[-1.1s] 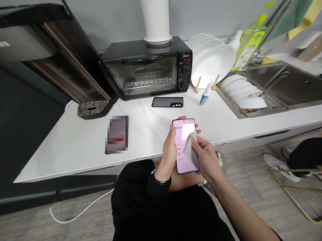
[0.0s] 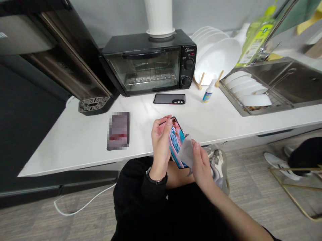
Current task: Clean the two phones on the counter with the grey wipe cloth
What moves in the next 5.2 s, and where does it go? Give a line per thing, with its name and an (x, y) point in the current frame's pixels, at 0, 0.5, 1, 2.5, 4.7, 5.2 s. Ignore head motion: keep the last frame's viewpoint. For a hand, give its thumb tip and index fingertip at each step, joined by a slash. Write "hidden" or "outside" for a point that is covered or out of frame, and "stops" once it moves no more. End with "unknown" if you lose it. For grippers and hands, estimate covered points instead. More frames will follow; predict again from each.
black smartphone: (177, 143) (180, 148) (176, 146) (173, 144) (159, 141) (160, 143)
grey wipe cloth: (186, 154) (184, 150) (183, 152) (185, 154) (149, 155) (148, 144)
left hand: (170, 119)/(169, 121) (162, 116)/(183, 118) (154, 118)/(171, 113) (149, 120)/(173, 112) (141, 124)/(155, 108) (138, 126)/(150, 107)
right hand: (192, 142)/(181, 144) (178, 141)/(177, 149) (180, 139)/(178, 149) (182, 146)/(178, 148) (146, 159)/(149, 125) (140, 153)/(144, 119)

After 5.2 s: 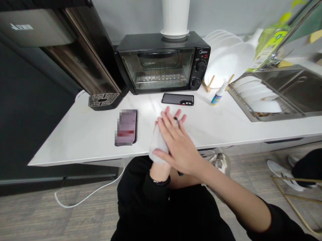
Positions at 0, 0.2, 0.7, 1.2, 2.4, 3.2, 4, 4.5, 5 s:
black smartphone: (172, 143) (173, 146) (161, 128) (181, 125) (181, 117) stops
grey wipe cloth: (158, 143) (159, 142) (183, 152) (195, 113) (211, 114) (199, 131) (203, 133) (193, 135) (186, 136)
dark grey phone case with camera cutout: (178, 99) (178, 99) (178, 99) (178, 99) (178, 98) (187, 137) (188, 138) (189, 138) (191, 137)
left hand: (151, 124)/(162, 106) (151, 127)/(157, 107) (131, 111)/(145, 97) (177, 136)/(176, 116) (169, 103)/(170, 103) (179, 136)/(179, 129) (184, 152)/(175, 125) (182, 150)/(173, 124) (180, 149)/(172, 124)
right hand: (151, 151)/(156, 118) (151, 150)/(156, 118) (175, 149)/(172, 135) (191, 109)/(193, 119) (219, 105)/(216, 90) (202, 133)/(196, 127) (192, 150)/(189, 131) (186, 156)/(187, 134) (179, 157)/(183, 131)

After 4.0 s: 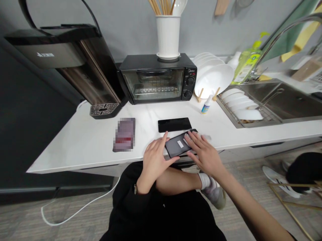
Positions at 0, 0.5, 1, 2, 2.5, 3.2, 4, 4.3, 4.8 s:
grey wipe cloth: (194, 139) (185, 141) (179, 141) (172, 144) (182, 139) (188, 134) (177, 144) (204, 136) (203, 137)
left hand: (177, 156)/(169, 131) (176, 155)/(167, 130) (174, 153)/(166, 130) (173, 154)/(166, 131) (175, 154)/(167, 130) (175, 154)/(167, 130) (167, 151)/(166, 130) (176, 155)/(167, 130) (176, 155)/(167, 130)
right hand: (184, 154)/(182, 137) (179, 160)/(180, 140) (173, 161)/(176, 137) (168, 165)/(172, 140) (176, 160)/(182, 135) (178, 154)/(184, 133) (156, 175)/(163, 144) (183, 152)/(191, 130) (182, 154)/(188, 132)

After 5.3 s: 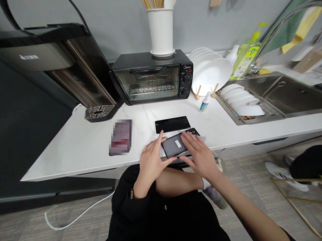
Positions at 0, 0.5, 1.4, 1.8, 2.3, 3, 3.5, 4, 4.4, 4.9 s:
grey wipe cloth: (197, 140) (185, 145) (192, 139) (189, 141) (185, 144) (186, 141) (176, 142) (166, 144) (180, 136) (190, 135)
left hand: (173, 155)/(163, 130) (171, 155)/(163, 131) (170, 154)/(164, 131) (173, 155)/(164, 131) (171, 154)/(163, 131) (173, 155)/(164, 130) (169, 154)/(163, 131) (166, 152)/(162, 131) (172, 154)/(163, 131) (169, 151)/(163, 129)
right hand: (178, 157)/(178, 137) (169, 165)/(170, 144) (167, 151)/(175, 132) (181, 155)/(183, 135) (170, 161)/(171, 139) (188, 147)/(183, 131) (179, 148)/(174, 132) (168, 150)/(165, 135) (177, 146)/(175, 133) (172, 147)/(176, 130)

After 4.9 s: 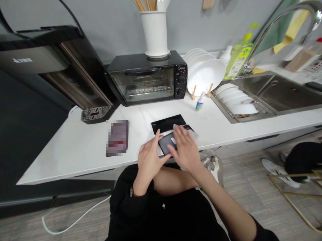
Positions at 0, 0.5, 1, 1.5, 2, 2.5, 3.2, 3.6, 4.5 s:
grey wipe cloth: (186, 134) (182, 137) (189, 131) (193, 132) (187, 131) (186, 132) (170, 144) (171, 137) (168, 136)
dark grey phone case with camera cutout: (176, 140) (177, 140) (176, 140) (175, 141) (176, 140) (175, 140) (178, 138) (177, 138) (178, 134)
left hand: (166, 151)/(159, 129) (165, 151)/(160, 130) (169, 152)/(160, 130) (170, 152)/(159, 129) (170, 153)/(159, 130) (170, 153)/(159, 129) (165, 152)/(158, 130) (167, 151)/(159, 135) (163, 145)/(165, 144)
right hand: (168, 147)/(172, 130) (164, 153)/(167, 135) (175, 146)/(178, 129) (177, 142)/(182, 126) (177, 145)/(178, 129) (179, 146)/(183, 128) (157, 164)/(160, 143) (176, 144)/(170, 131) (165, 153)/(165, 131)

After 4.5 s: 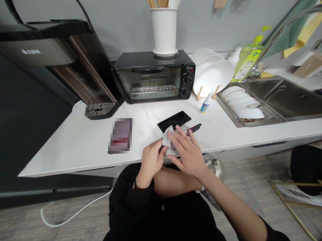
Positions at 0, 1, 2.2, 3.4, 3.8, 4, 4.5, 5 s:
grey wipe cloth: (172, 137) (164, 140) (160, 140) (180, 126) (158, 142) (188, 122) (188, 124) (182, 125)
left hand: (166, 145)/(168, 144) (161, 149)/(164, 150) unknown
right hand: (169, 154)/(170, 131) (158, 162)/(159, 138) (155, 161)/(155, 138) (178, 140)/(182, 121) (155, 162)/(156, 138) (181, 137)/(184, 120) (178, 140)/(184, 122) (174, 141)/(178, 124)

